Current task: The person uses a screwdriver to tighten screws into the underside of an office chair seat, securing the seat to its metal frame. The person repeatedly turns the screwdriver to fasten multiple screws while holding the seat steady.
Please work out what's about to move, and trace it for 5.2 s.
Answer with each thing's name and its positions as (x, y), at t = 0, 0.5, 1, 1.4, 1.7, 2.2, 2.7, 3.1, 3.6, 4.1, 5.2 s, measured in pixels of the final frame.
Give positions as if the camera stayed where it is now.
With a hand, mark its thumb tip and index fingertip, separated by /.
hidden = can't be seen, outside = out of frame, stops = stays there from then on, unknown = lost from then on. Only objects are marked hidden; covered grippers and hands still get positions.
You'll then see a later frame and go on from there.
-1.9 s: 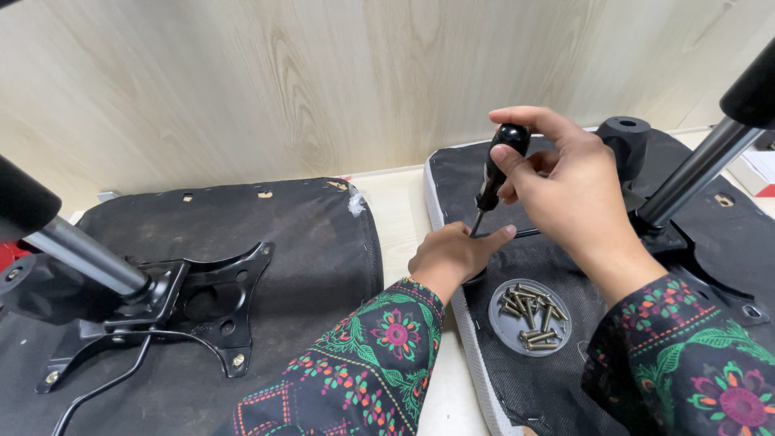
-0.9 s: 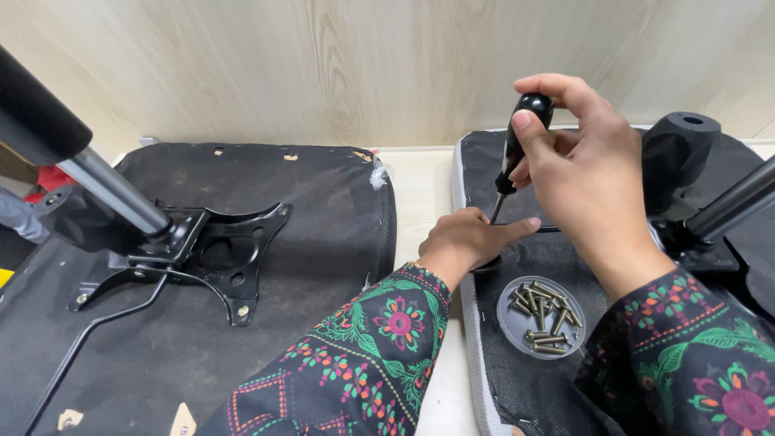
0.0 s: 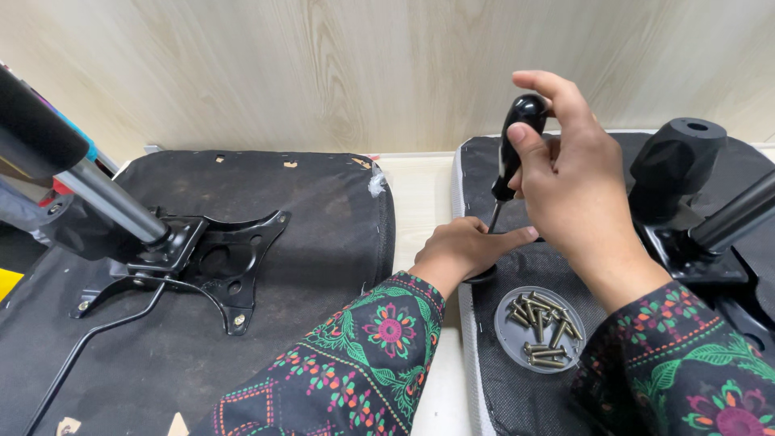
black-handled screwdriver: (510, 163) (504, 169) (510, 170) (512, 174) (515, 190) (515, 164) (513, 161) (521, 155) (496, 181) (501, 191) (508, 189)
left hand: (537, 238)/(482, 241) (542, 241)/(479, 251) (535, 239)/(476, 252) (538, 240)/(483, 247) (539, 239)/(481, 251) (532, 240)/(490, 244) (531, 245)/(489, 251) (535, 241)/(487, 256) (532, 242)/(487, 250) (535, 242)/(482, 254) (535, 239)/(480, 262)
right hand: (512, 130)/(523, 82) (503, 137)/(507, 98) (515, 132)/(522, 95) (514, 139)/(523, 99) (500, 147)/(515, 116) (476, 161)/(497, 138) (481, 159)/(492, 133) (493, 153)/(501, 126) (491, 162)/(487, 130) (486, 154)/(494, 128) (494, 144)/(506, 114)

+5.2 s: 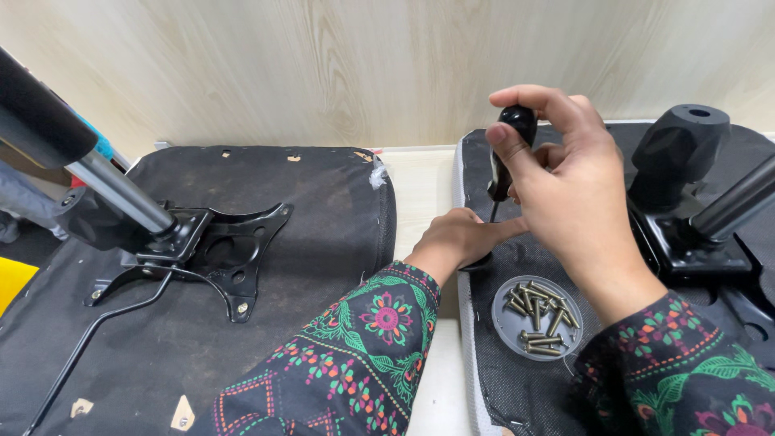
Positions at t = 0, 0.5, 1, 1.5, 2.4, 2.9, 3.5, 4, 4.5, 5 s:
black-handled screwdriver: (501, 172) (507, 170) (499, 178) (505, 182) (520, 168) (529, 170) (512, 169) (495, 177) (492, 176) (488, 175)
left hand: (534, 226)/(480, 251) (531, 228)/(473, 212) (536, 225)/(490, 248) (534, 227)/(478, 219) (532, 234)/(482, 240) (508, 241)/(472, 197) (505, 235)/(490, 222) (499, 235)/(495, 240) (499, 237)/(493, 245) (502, 235)/(498, 248)
right hand: (486, 127)/(499, 97) (496, 127)/(501, 99) (482, 139)/(491, 114) (484, 142)/(508, 116) (519, 144)/(526, 105) (532, 141)/(544, 99) (510, 135)/(521, 98) (483, 141)/(501, 110) (476, 134)/(501, 100) (478, 135)/(498, 105)

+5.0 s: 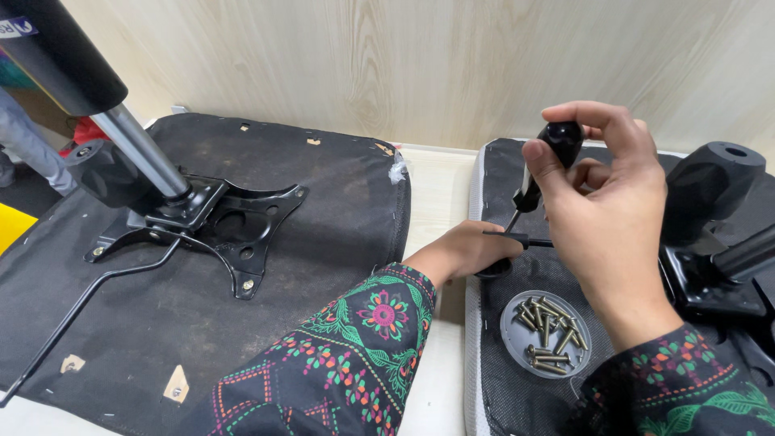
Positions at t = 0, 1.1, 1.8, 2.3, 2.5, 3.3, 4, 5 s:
black-handled screwdriver: (532, 187) (542, 180) (542, 181) (536, 180) (540, 191) (540, 169) (559, 163) (547, 189)
left hand: (521, 248)/(513, 260) (519, 248)/(518, 259) (521, 254)/(508, 250) (521, 256)/(515, 256) (519, 256)/(508, 248) (522, 254)/(510, 241) (523, 251)/(523, 246) (516, 255)/(511, 249)
right hand: (528, 144)/(554, 116) (537, 136)/(554, 113) (536, 151)/(567, 107) (535, 153)/(554, 111) (533, 147)/(561, 115) (545, 145)/(556, 94) (523, 156)/(557, 123) (545, 142)/(580, 114)

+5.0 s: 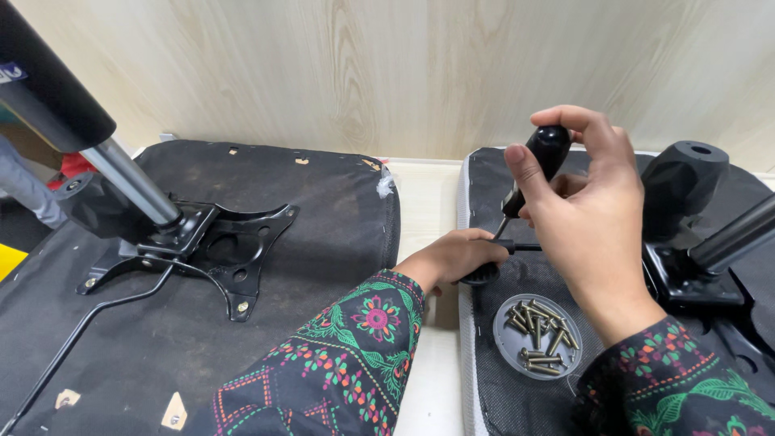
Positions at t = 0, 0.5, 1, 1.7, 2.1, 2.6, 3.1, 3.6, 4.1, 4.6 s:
left hand: (500, 258)/(496, 253) (502, 253)/(491, 252) (503, 254)/(492, 245) (508, 254)/(495, 233) (503, 253)/(487, 228) (500, 253)/(488, 254) (505, 256)/(486, 231) (497, 257)/(493, 253) (498, 256)/(485, 243) (500, 252)/(488, 260)
right hand: (512, 150)/(543, 122) (513, 157)/(547, 128) (502, 158)/(530, 135) (524, 155)/(547, 114) (504, 157)/(524, 137) (514, 147)/(528, 125) (498, 152)/(523, 122) (498, 150)/(525, 123) (511, 161)/(533, 128) (505, 186)/(536, 148)

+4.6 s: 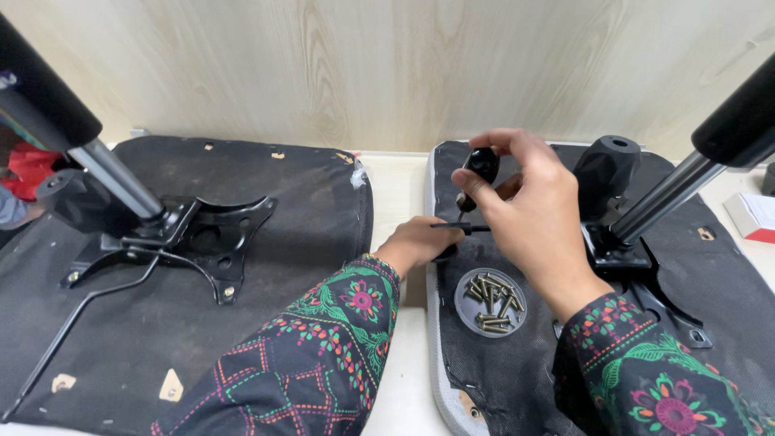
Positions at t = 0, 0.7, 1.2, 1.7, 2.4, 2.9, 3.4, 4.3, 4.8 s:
black-handled screwdriver: (473, 179) (447, 169) (452, 162) (440, 169) (458, 168) (464, 165) (457, 165) (454, 170) (451, 170)
left hand: (462, 235)/(453, 243) (464, 233)/(452, 224) (467, 239)/(453, 227) (465, 237)/(450, 228) (464, 236)/(446, 218) (461, 237)/(446, 206) (462, 236)/(460, 220) (460, 237)/(464, 234) (466, 234)/(456, 225)
right hand: (457, 173)/(481, 140) (433, 138)/(450, 107) (442, 124)/(458, 101) (426, 139)/(440, 110) (457, 130)/(476, 111) (456, 125)/(476, 109) (447, 123)/(465, 110) (443, 135)/(461, 118) (440, 130)/(458, 110)

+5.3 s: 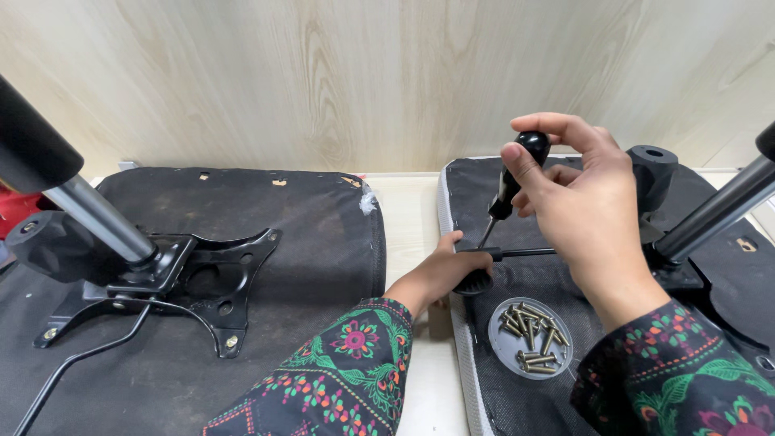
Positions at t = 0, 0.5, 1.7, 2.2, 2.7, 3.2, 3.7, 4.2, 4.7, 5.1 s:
black-handled screwdriver: (509, 188) (502, 182) (506, 166) (510, 172) (494, 181) (491, 184) (494, 188) (498, 191) (504, 198) (495, 202)
left hand: (490, 265)/(457, 234) (487, 266)/(491, 280) (485, 272)/(474, 280) (487, 269)/(467, 273) (491, 270)/(434, 212) (500, 272)/(454, 230) (502, 271)/(472, 268) (500, 272)/(482, 262) (499, 274)/(477, 268) (501, 273)/(473, 256)
right hand: (507, 147)/(518, 129) (512, 141)/(514, 112) (516, 118)/(520, 98) (508, 130)/(516, 106) (493, 146)/(499, 125) (485, 139)/(495, 111) (491, 146)/(505, 124) (497, 148)/(507, 133) (494, 162)/(516, 139) (479, 161)/(499, 139)

